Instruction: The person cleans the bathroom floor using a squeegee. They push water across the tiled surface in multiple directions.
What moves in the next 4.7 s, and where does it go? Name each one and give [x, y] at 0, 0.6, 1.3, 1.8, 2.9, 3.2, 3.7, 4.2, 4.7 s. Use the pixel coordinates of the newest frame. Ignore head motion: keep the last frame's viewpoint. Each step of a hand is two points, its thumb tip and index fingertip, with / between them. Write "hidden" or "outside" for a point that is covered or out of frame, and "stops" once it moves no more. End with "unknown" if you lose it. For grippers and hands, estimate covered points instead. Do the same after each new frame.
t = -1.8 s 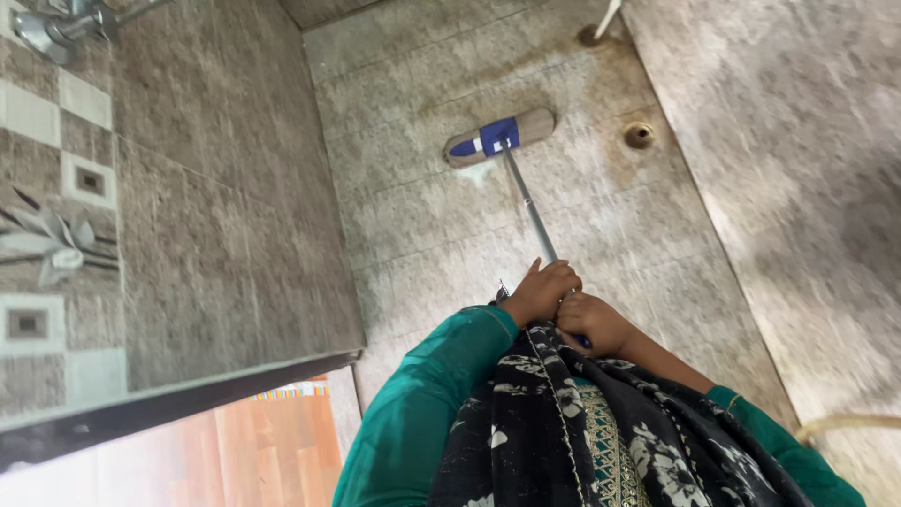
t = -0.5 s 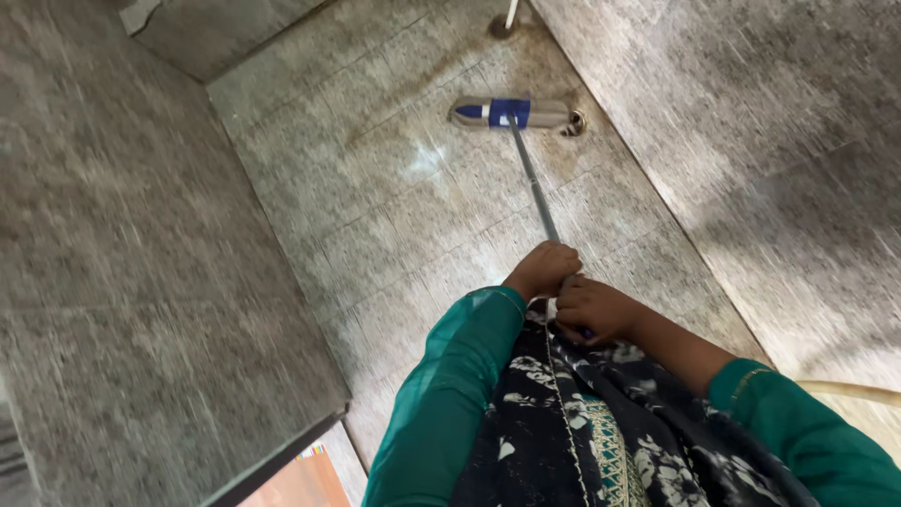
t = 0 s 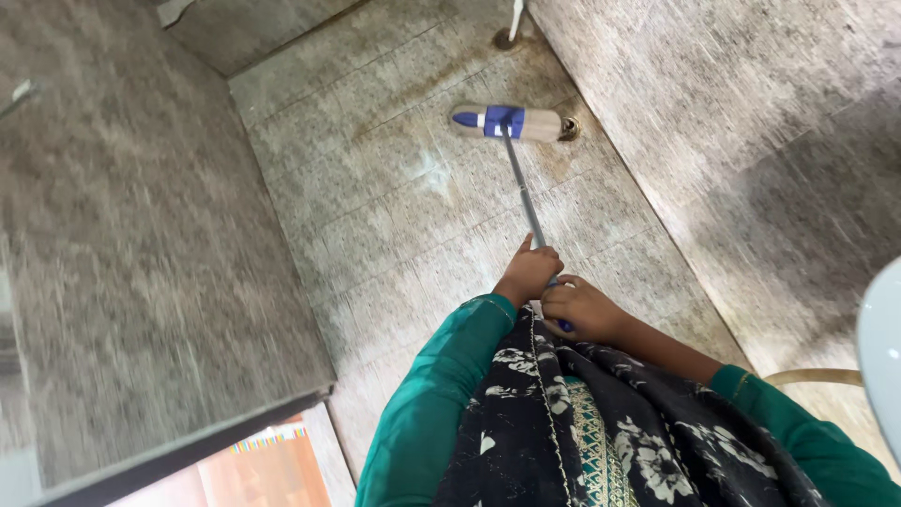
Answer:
blue flat mop with grey handle: [517, 172] [481, 307] [438, 182] [448, 215] [406, 245] [384, 201] [417, 268] [441, 324] [399, 269]
left hand: [555, 280]/[554, 276] [572, 372]/[568, 368] [519, 257]/[514, 261] [515, 297]/[513, 295] [508, 318]/[500, 310] [463, 270]/[458, 271] [505, 317]/[503, 310] [551, 369]/[537, 359] [503, 323]/[493, 317]
right hand: [550, 327]/[548, 317] [565, 445]/[579, 440] [496, 310]/[500, 306] [518, 354]/[511, 342] [506, 357]/[504, 348] [443, 321]/[446, 314] [497, 366]/[504, 364] [547, 427]/[558, 413] [491, 375]/[501, 368]

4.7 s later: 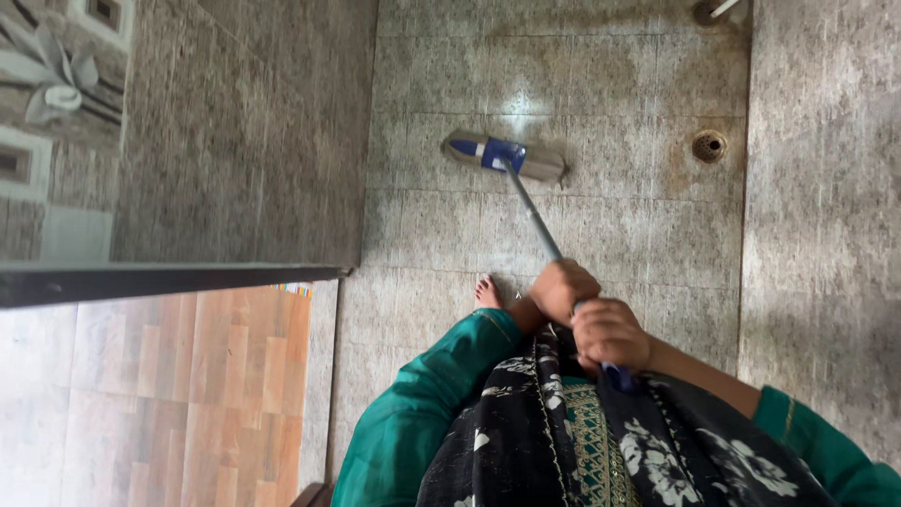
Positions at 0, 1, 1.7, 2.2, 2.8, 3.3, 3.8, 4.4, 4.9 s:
blue flat mop with grey handle: [527, 201] [496, 318] [460, 246] [430, 139] [459, 256] [462, 292] [373, 182] [381, 179] [475, 363]
left hand: [592, 310]/[586, 299] [567, 376]/[559, 364] [543, 338]/[538, 322] [486, 269]/[479, 266] [522, 349]/[521, 346] [539, 378]/[529, 373] [435, 290]/[431, 291] [417, 298]/[431, 286] [514, 457]/[531, 433]
right hand: [572, 357]/[586, 356] [560, 452]/[577, 448] [519, 391]/[534, 384] [478, 319]/[466, 310] [517, 418]/[515, 412] [532, 450]/[530, 440] [405, 347]/[412, 338] [390, 355]/[389, 346] [474, 505]/[489, 501]

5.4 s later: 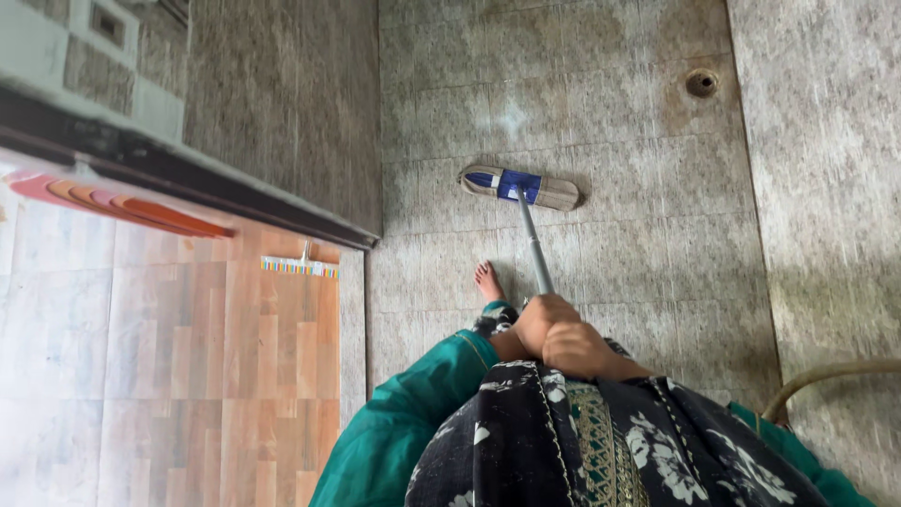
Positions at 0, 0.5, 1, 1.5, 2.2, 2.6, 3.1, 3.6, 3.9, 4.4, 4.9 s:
blue flat mop with grey handle: [529, 224] [523, 106] [536, 118] [601, 239] [573, 93] [579, 54] [651, 223] [672, 211] [702, 126] [687, 51] [651, 218]
left hand: [574, 341]/[575, 329] [566, 219]/[569, 213] [565, 250]/[576, 228] [639, 358]/[651, 343] [613, 218]/[615, 214] [603, 188]/[605, 181] [686, 330]/[709, 312] [686, 333]/[694, 325] [696, 264]/[703, 255] [649, 198]/[653, 194] [653, 321]/[652, 312]
right hand: [548, 363]/[549, 359] [535, 241]/[546, 238] [560, 278]/[559, 269] [629, 382]/[649, 383] [589, 242]/[597, 242] [592, 217]/[604, 214] [673, 353]/[692, 359] [656, 363]/[658, 361] [679, 285]/[685, 283] [633, 235]/[634, 228] [656, 360]/[671, 366]

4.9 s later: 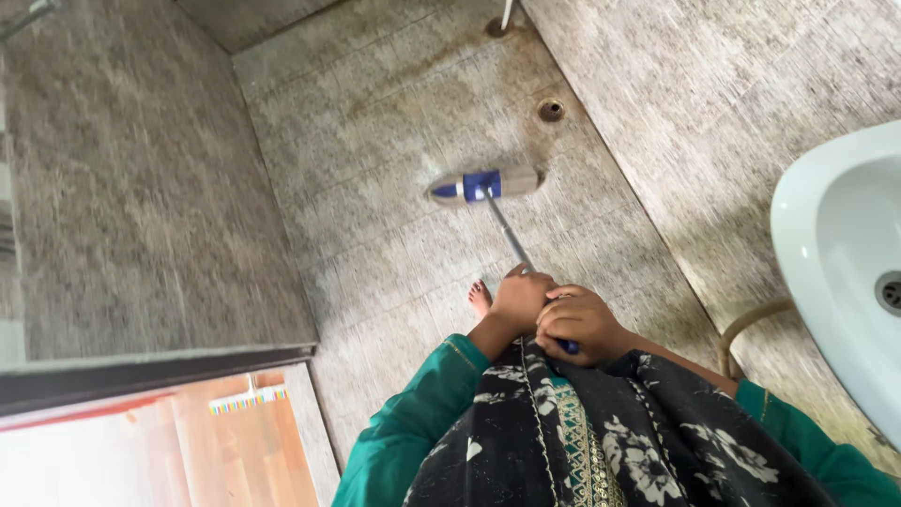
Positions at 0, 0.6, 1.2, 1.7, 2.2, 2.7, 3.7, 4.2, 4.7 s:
blue flat mop with grey handle: [501, 221] [487, 183] [470, 101] [468, 183] [476, 257] [430, 185] [444, 309] [409, 266] [379, 178]
left hand: [555, 304]/[552, 297] [540, 291]/[545, 279] [494, 218]/[498, 212] [518, 273]/[515, 267] [547, 336]/[538, 331] [482, 263]/[481, 258] [513, 360]/[513, 351] [495, 349]/[490, 338] [447, 290]/[443, 286]
right hand: [536, 339]/[550, 339] [530, 292]/[541, 297] [497, 246]/[489, 242] [505, 307]/[505, 300] [541, 362]/[538, 359] [469, 301]/[476, 294] [496, 419]/[508, 418] [453, 385]/[477, 379] [433, 320]/[425, 313]

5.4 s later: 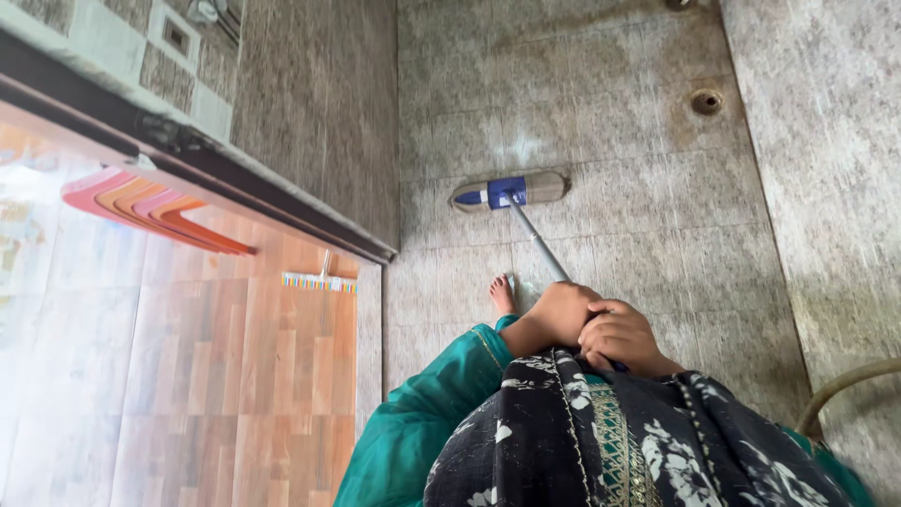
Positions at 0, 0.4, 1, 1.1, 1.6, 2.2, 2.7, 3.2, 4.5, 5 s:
blue flat mop with grey handle: [529, 228] [516, 205] [482, 101] [480, 99] [505, 197] [521, 234] [459, 136] [464, 151] [444, 148] [456, 148]
left hand: [591, 330]/[589, 316] [595, 327]/[597, 311] [520, 216]/[519, 212] [510, 223]/[514, 219] [562, 284]/[557, 276] [602, 294]/[586, 297] [513, 218]/[504, 218] [523, 247]/[513, 239] [506, 233]/[505, 213] [496, 249]/[505, 229]
right hand: [581, 354]/[592, 355] [587, 352]/[596, 347] [506, 244]/[507, 238] [504, 255]/[502, 245] [554, 318]/[559, 313] [602, 353]/[615, 344] [496, 269]/[505, 259] [518, 294]/[513, 283] [497, 252]/[503, 249] [499, 277]/[501, 270]

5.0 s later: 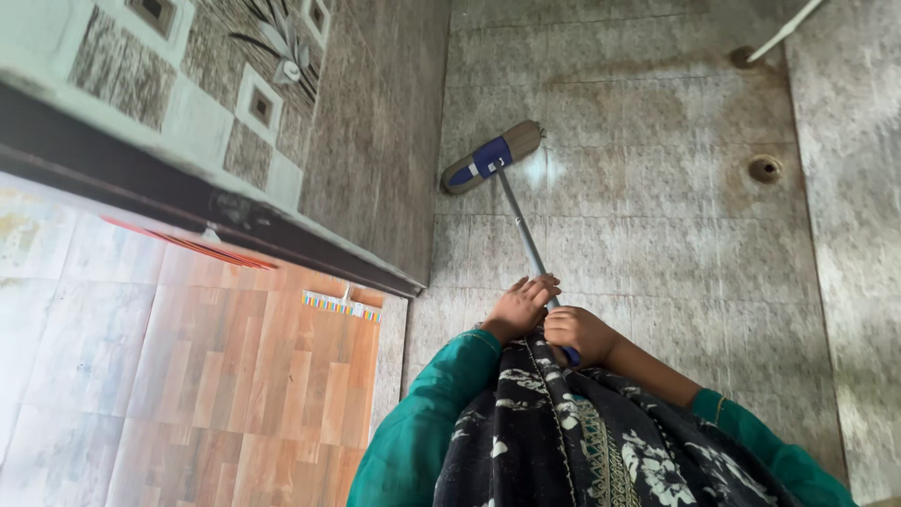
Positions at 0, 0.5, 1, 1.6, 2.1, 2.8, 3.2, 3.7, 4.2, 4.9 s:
blue flat mop with grey handle: [514, 206] [603, 359] [609, 256] [636, 146] [666, 308] [685, 331] [741, 142] [768, 182] [785, 345] [766, 173]
left hand: [545, 310]/[557, 291] [627, 417]/[638, 395] [637, 377]/[643, 357] [619, 259]/[629, 234] [585, 501]/[593, 506] outside [710, 362]/[741, 364] [757, 289]/[766, 305] [756, 430]/[790, 402] [743, 277]/[757, 265]
right hand: [553, 349]/[556, 342] [635, 463]/[644, 468] [627, 405]/[649, 412] [625, 294]/[636, 290] [657, 431]/[659, 425] [694, 469]/[703, 486] [730, 262]/[733, 263] [747, 304]/[750, 309] [770, 469]/[793, 477] [761, 296]/[770, 293]

